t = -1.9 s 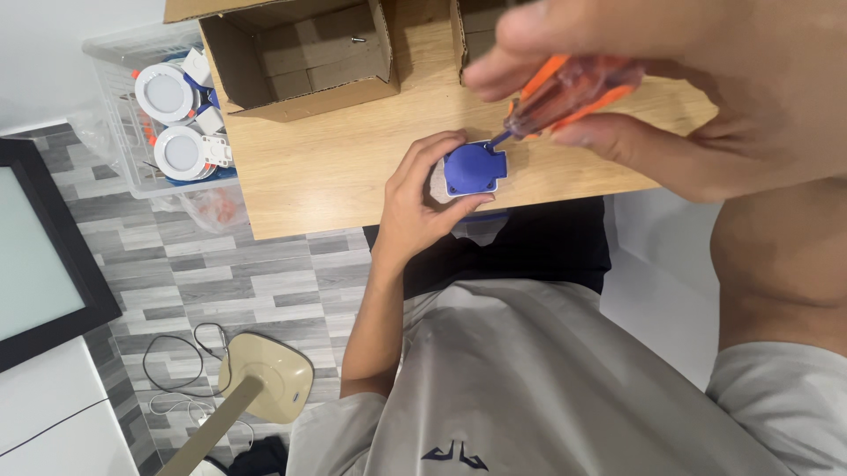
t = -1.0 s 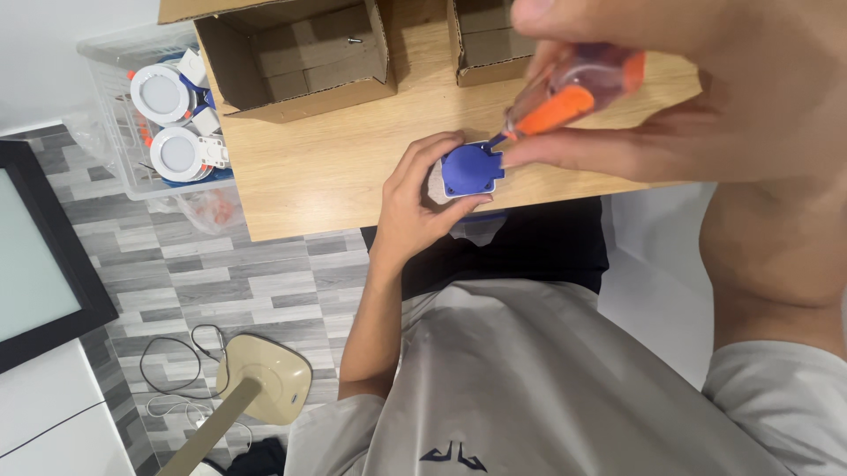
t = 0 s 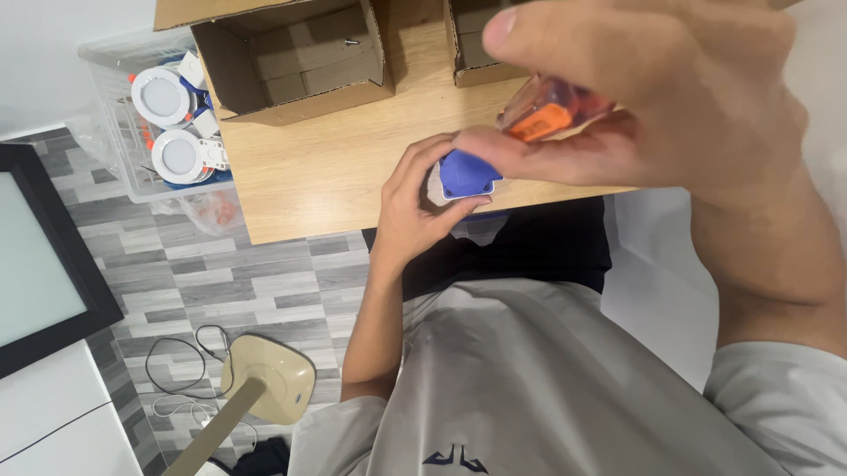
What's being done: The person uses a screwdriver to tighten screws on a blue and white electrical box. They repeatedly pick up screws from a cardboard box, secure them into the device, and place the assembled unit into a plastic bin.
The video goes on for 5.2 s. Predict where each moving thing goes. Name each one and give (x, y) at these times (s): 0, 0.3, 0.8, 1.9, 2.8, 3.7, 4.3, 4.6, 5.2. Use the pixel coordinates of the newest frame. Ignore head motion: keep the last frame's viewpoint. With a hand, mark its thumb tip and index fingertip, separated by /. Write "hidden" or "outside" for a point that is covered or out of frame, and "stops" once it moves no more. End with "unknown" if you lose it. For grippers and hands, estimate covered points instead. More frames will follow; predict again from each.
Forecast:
orange-handled screwdriver: (536, 115) (525, 128) (537, 115) (568, 119) (502, 140) (393, 36) (500, 34) (592, 111) (606, 153)
small silver screw: (351, 42) (351, 42) (351, 42) (351, 42) (351, 42) (338, 44) (329, 45) (373, 103) (405, 172)
left hand: (493, 207)/(459, 150) (492, 205)/(462, 151) (493, 206)/(462, 149) (483, 202)/(459, 149) (490, 195)/(456, 150) (497, 197)/(459, 148) (494, 203)/(455, 149) (430, 185)/(400, 151) (415, 183)/(410, 171)
right hand: (450, 146)/(508, 42) (508, 156)/(484, 68) (473, 172)/(499, 70) (483, 220)/(480, 140) (469, 165)/(483, 110) (397, 62)/(403, 28) (515, 50)/(597, 17) (650, 136)/(756, 98) (671, 172)/(756, 131)

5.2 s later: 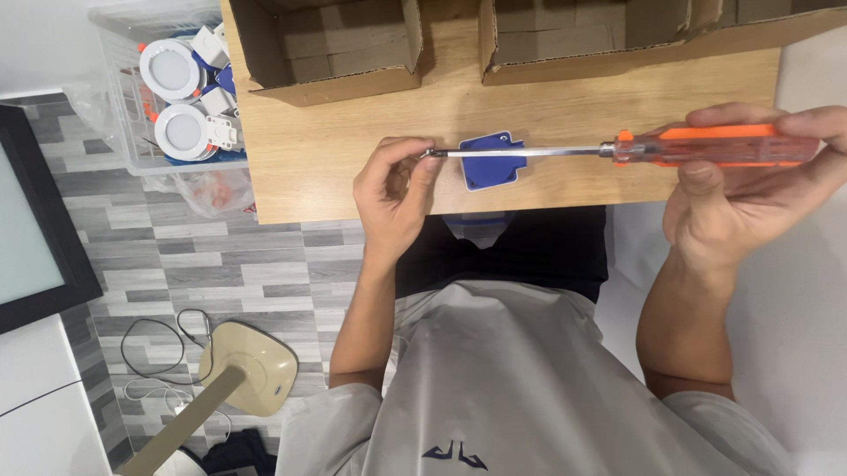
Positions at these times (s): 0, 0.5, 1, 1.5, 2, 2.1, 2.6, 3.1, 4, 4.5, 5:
orange-handled screwdriver: (635, 148) (633, 158) (635, 160) (690, 188) (698, 146) (683, 144) (645, 171) (650, 149) (662, 176) (645, 205) (640, 195)
small silver screw: (427, 153) (437, 174) (445, 185) (486, 210) (521, 178) (514, 174) (508, 170) stops
left hand: (438, 165)/(434, 153) (445, 186)/(443, 176) (449, 195)/(449, 188) (497, 228)/(481, 211) (494, 193)/(480, 150) stops
right hand: (701, 169)/(790, 134) (698, 169)/(779, 135) (691, 167)/(769, 137) (794, 190)/(784, 118) (728, 154)/(723, 89) (690, 147)/(694, 101) (576, 234)/(739, 155) (624, 181)/(612, 115) (603, 224)/(620, 149) (653, 218)/(633, 185) (572, 264)/(676, 180)

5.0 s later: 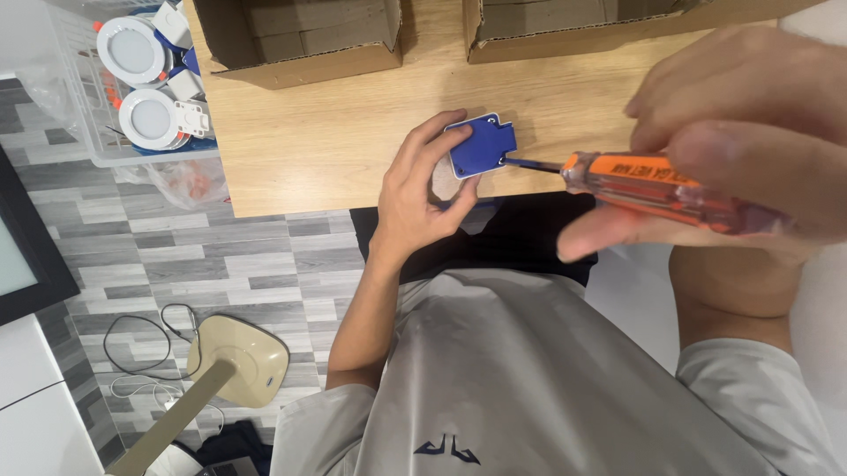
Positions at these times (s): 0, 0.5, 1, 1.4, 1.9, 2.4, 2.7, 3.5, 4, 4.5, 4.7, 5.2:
orange-handled screwdriver: (642, 185) (645, 188) (640, 176) (630, 164) (625, 184) (620, 202) (617, 188) (607, 183) (610, 177) (587, 186) (583, 192) (568, 178)
right hand: (569, 259)/(681, 170) (614, 213)/(604, 163) (722, 204)/(585, 161) (606, 212)/(650, 162) (630, 263)/(599, 154) (654, 210)/(600, 201) (631, 241)/(627, 176) (576, 213)/(675, 188) (586, 214)/(587, 133) (600, 184)/(602, 177) (605, 201)/(539, 179) (527, 199)/(590, 193)

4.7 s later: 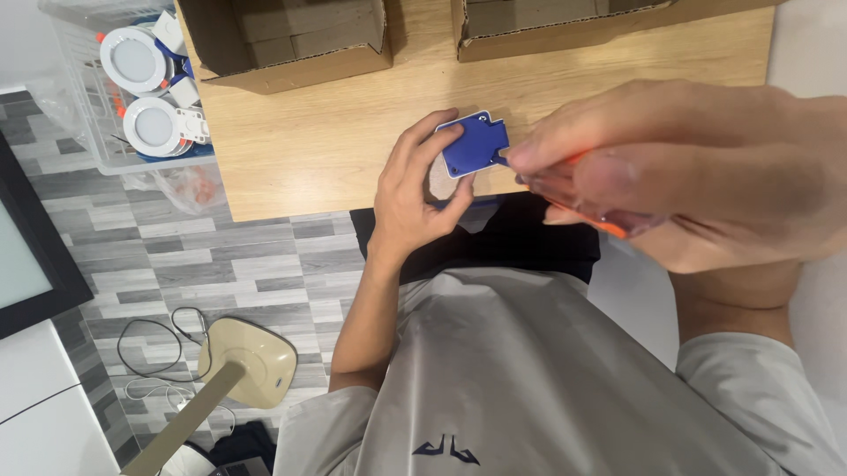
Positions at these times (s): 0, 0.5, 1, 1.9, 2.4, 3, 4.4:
orange-handled screwdriver: (569, 189) (549, 176) (573, 177) (559, 188) (588, 205) (570, 205) (541, 120)
small silver screw: (494, 160) (497, 161) (497, 162) (497, 160) (500, 150) (490, 130) hidden
left hand: (472, 176)/(459, 136) (472, 177)/(460, 137) (472, 176)/(460, 136) (476, 177)/(462, 140) (490, 183)/(464, 148) (495, 187)/(460, 149) (481, 154)/(481, 126)
right hand: (591, 198)/(524, 178) (511, 198)/(568, 191) (554, 206)/(587, 177) (583, 197)/(523, 187) (611, 227)/(521, 185) (626, 217)/(557, 170) (564, 99)/(539, 110)

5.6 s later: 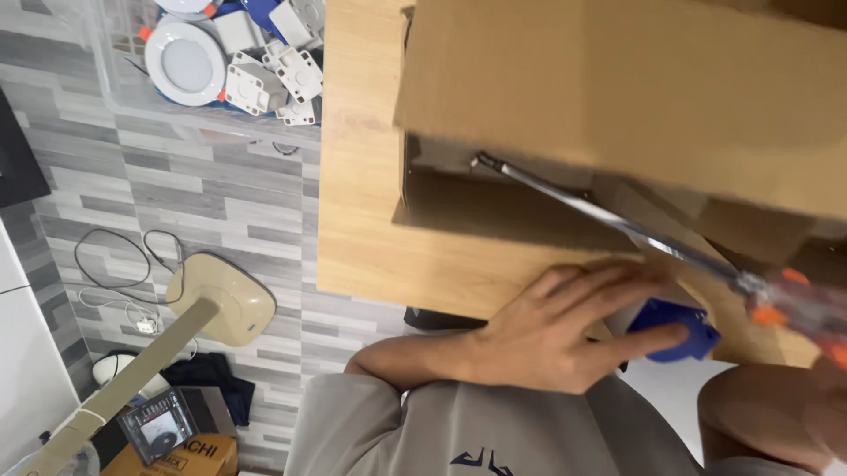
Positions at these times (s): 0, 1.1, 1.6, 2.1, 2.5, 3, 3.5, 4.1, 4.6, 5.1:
orange-handled screwdriver: (741, 282) (762, 451) (727, 455) outside (591, 421) outside outside outside outside (597, 246)
blue and white electrical socket box: (670, 329) (667, 320) (667, 320) (667, 320) (667, 320) (667, 320) (660, 292) stops
small silver screw: (475, 161) (562, 378) (552, 396) (567, 470) outside outside outside outside outside hidden
left hand: (640, 339)/(688, 330) (559, 379)/(555, 373) (540, 388)/(539, 389) (572, 432)/(581, 403) (588, 431)/(598, 405) outside unknown
right hand: (798, 304)/(791, 237) outside outside outside (577, 433)/(600, 419) (658, 379)/(761, 353) (635, 326)/(692, 280) (637, 325)/(694, 284) (634, 325)/(691, 279) (632, 320)/(683, 269)

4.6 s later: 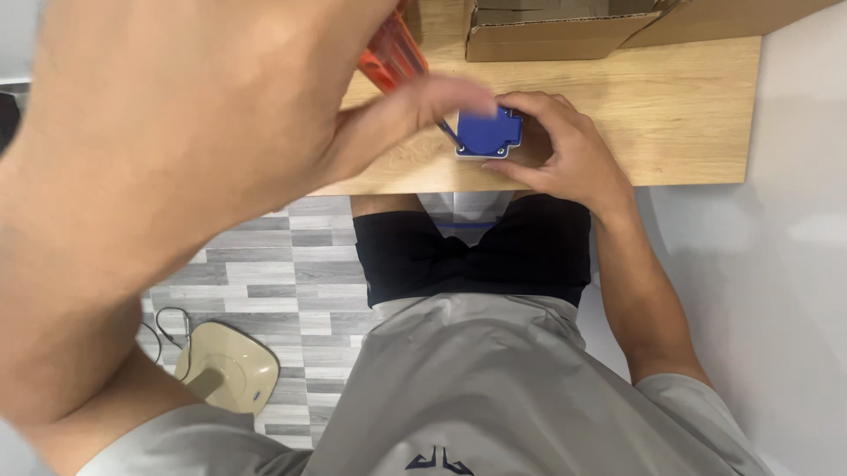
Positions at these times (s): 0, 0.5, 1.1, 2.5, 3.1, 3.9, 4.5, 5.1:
orange-handled screwdriver: (401, 63) (412, 91) (409, 105) hidden (477, 134) hidden hidden (535, 161)
blue and white electrical socket box: (487, 131) (498, 136) (501, 132) (506, 128) (506, 126) hidden hidden hidden
left hand: (428, 105)/(469, 35) (315, 56)/(327, 20) (333, 108)/(342, 83) (352, 119)/(361, 96) (366, 121)/(374, 99) (381, 130)/(387, 108) (387, 137)/(394, 116) (388, 145)/(393, 125)
right hand: (490, 173)/(500, 108) (492, 175)/(501, 110) (494, 172)/(496, 112) (498, 169)/(506, 119) (501, 180)/(511, 126) (498, 169)/(506, 122) (515, 163)/(517, 149) (542, 142)/(544, 148)

